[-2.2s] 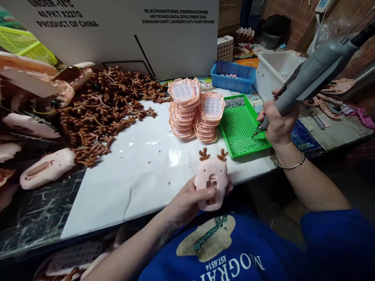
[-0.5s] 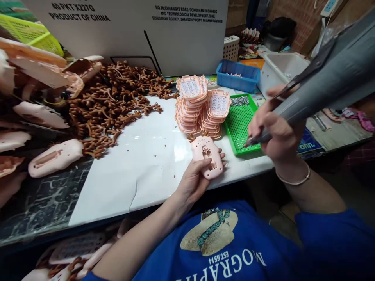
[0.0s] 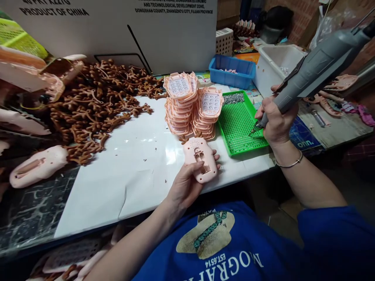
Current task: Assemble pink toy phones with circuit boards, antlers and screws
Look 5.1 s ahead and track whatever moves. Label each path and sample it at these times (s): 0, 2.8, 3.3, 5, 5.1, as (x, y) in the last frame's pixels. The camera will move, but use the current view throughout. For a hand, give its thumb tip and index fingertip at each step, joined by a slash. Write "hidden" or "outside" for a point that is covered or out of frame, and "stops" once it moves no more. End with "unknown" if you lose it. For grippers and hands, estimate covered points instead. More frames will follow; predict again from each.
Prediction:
pink toy phone with antlers: (200, 159) (183, 177) (169, 187) hidden hidden
grey electric screwdriver: (313, 72) (248, 125) stops
left hand: (206, 162)/(208, 147) (183, 192)/(180, 175) (173, 191)/(180, 175) outside outside
right hand: (262, 99)/(273, 90) (205, 181)/(196, 166) (177, 185)/(169, 179) unknown

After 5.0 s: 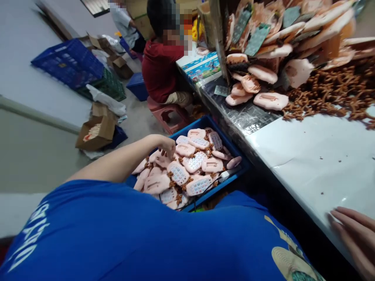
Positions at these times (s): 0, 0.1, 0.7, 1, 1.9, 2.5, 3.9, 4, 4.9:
pink phone back shell: (271, 101) (271, 101) (277, 98) (291, 74) outside (366, 185) (366, 185) (366, 185) (319, 188)
green and brown circuit board: hidden hidden hidden hidden outside (347, 213) (315, 198) (304, 191) (304, 168)
small round speaker: hidden hidden hidden hidden hidden hidden (353, 221) (368, 211) (336, 191)
left hand: (179, 157)/(176, 157) (184, 153)/(177, 151) (263, 108)/(289, 91) (273, 96)/(297, 63) (349, 165)/(365, 138) (332, 222)/(352, 228) (315, 199)/(306, 178) (307, 190)/(298, 171) (303, 159)/(298, 148)

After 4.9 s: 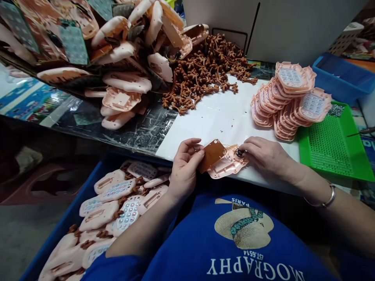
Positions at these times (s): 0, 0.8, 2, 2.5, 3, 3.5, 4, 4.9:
pink phone back shell: (227, 163) (228, 164) (245, 158) (246, 159) (245, 158) (239, 157) (242, 158) (243, 160)
green and brown circuit board: (211, 155) (213, 155) (264, 142) (270, 152) (268, 160) (261, 163) (256, 148) (245, 145)
left hand: (204, 151)/(199, 142) (206, 147)/(202, 138) (247, 158)/(239, 145) (249, 162)/(242, 160) (246, 158)/(241, 160) (241, 169)/(246, 164) (242, 167)/(244, 162) (240, 169)/(243, 162)
right hand: (244, 153)/(240, 151) (247, 154)/(241, 158) (261, 145)/(255, 150) (266, 155)/(268, 153) (266, 163)/(265, 161) (267, 162)/(261, 162) (256, 151)/(252, 150) (249, 145)/(238, 132)

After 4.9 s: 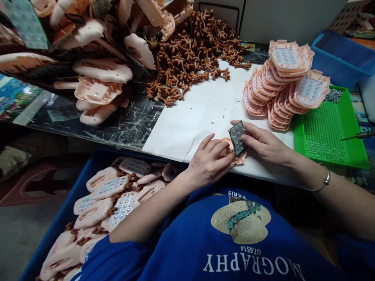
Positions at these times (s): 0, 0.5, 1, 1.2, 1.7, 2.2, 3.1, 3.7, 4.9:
left hand: (232, 162)/(235, 155) (232, 162)/(235, 157) (233, 162)/(234, 157) (233, 162)/(234, 158) (232, 163)/(232, 160) (231, 162)/(235, 156) (233, 162)/(233, 157) (235, 162)/(235, 154) (231, 154)/(236, 149)

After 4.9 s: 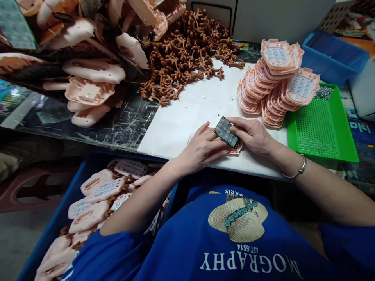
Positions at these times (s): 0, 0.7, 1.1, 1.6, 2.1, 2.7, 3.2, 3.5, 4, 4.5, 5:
grey electric screwdriver: (359, 139) (359, 139) (359, 139) (359, 139) (359, 139) (359, 139) (359, 139) (359, 139) (359, 139) hidden outside
pink phone back shell: (229, 148) (224, 147) (218, 145) (216, 149) (218, 151) (219, 152) (220, 152) (224, 144) (223, 146) (240, 148) (272, 151)
green and brown circuit board: (227, 132) (226, 131) (221, 139) (219, 146) (222, 149) (222, 150) (221, 149) (223, 143) (223, 145) (238, 146) (272, 151)
left hand: (226, 152)/(231, 147) (220, 149)/(222, 143) (216, 157)/(211, 122) (222, 161)/(210, 128) (225, 163)/(212, 130) (225, 164)/(214, 133) (225, 164)/(216, 137) (229, 165)/(230, 149) (227, 159)/(232, 147) (235, 159)/(240, 150) (265, 159)/(266, 159)
right hand: (229, 129)/(218, 122) (229, 129)/(223, 129) (223, 133)/(214, 130) (226, 155)/(217, 142) (229, 157)/(223, 150) (228, 158)/(224, 151) (226, 159)/(225, 152) (224, 158)/(222, 151) (224, 155)/(221, 144) outside (360, 88)/(368, 71)

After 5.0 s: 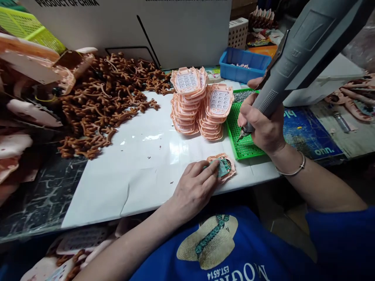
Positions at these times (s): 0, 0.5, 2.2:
grey electric screwdriver: (302, 55) (285, 68) (257, 100)
right hand: (241, 104)/(246, 86) (238, 105)/(234, 87) (212, 142)/(221, 125)

